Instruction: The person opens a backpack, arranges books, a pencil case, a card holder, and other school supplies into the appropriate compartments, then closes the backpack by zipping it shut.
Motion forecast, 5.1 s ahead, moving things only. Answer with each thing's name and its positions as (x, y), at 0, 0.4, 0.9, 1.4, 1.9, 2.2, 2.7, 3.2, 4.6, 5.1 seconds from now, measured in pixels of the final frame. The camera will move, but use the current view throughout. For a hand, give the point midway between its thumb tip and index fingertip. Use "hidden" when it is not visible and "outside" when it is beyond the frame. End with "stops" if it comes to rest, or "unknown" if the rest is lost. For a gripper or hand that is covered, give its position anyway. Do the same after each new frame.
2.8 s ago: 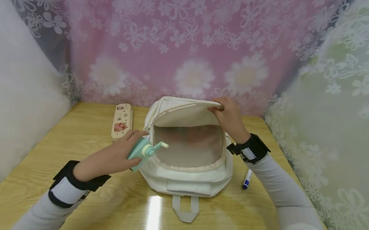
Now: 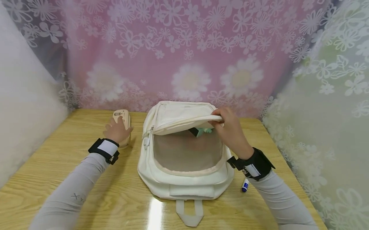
cream cartoon pencil case: (121, 123) (120, 125) (114, 139) (154, 155) hidden hidden hidden hidden hidden hidden
left hand: (129, 122) (125, 128) (111, 144) (150, 159) (180, 136) (189, 132) (199, 154) (176, 155) (150, 148) (161, 181)
right hand: (213, 119) (213, 120) (213, 119) (212, 119) (213, 122) (214, 127) (216, 132) (215, 151) (165, 129) unknown

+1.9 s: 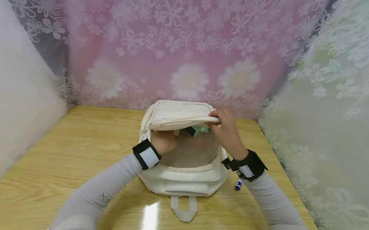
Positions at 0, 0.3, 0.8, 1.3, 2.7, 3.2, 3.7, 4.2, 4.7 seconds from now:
left hand: (178, 134) (187, 131) (196, 151) (173, 151) (148, 145) (158, 177) (145, 163) (151, 160) (160, 171)
right hand: (210, 121) (211, 125) (212, 130) (211, 149) (163, 127) unknown

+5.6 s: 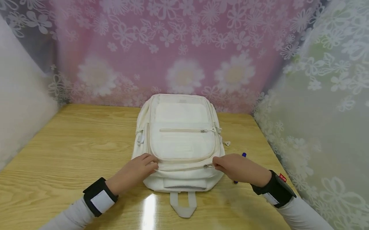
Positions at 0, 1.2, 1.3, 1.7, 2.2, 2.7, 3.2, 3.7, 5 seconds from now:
left hand: (159, 171) (157, 172) (157, 172) (159, 172) (165, 150) (172, 138) (173, 138) (173, 139) (192, 179)
right hand: (219, 169) (228, 130) (226, 126) (220, 120) (215, 124) (217, 130) (223, 151) (204, 169) (199, 162)

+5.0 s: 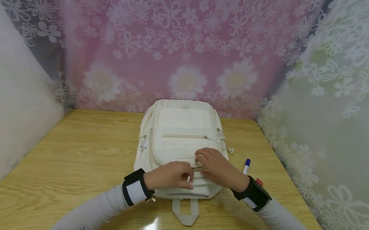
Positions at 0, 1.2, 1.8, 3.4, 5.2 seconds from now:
blue and white marker: (246, 169) (246, 169) (246, 169) (243, 160) hidden
left hand: (194, 184) (148, 145) (156, 128) (178, 127) (180, 129)
right hand: (202, 167) (205, 162) (205, 162) (239, 161) unknown

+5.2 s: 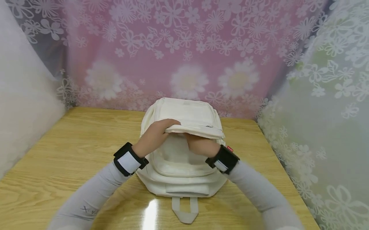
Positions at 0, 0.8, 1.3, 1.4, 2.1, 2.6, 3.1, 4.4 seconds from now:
left hand: (181, 128) (159, 127) (155, 133) (153, 137) (172, 171) (180, 171) (166, 159) (164, 158)

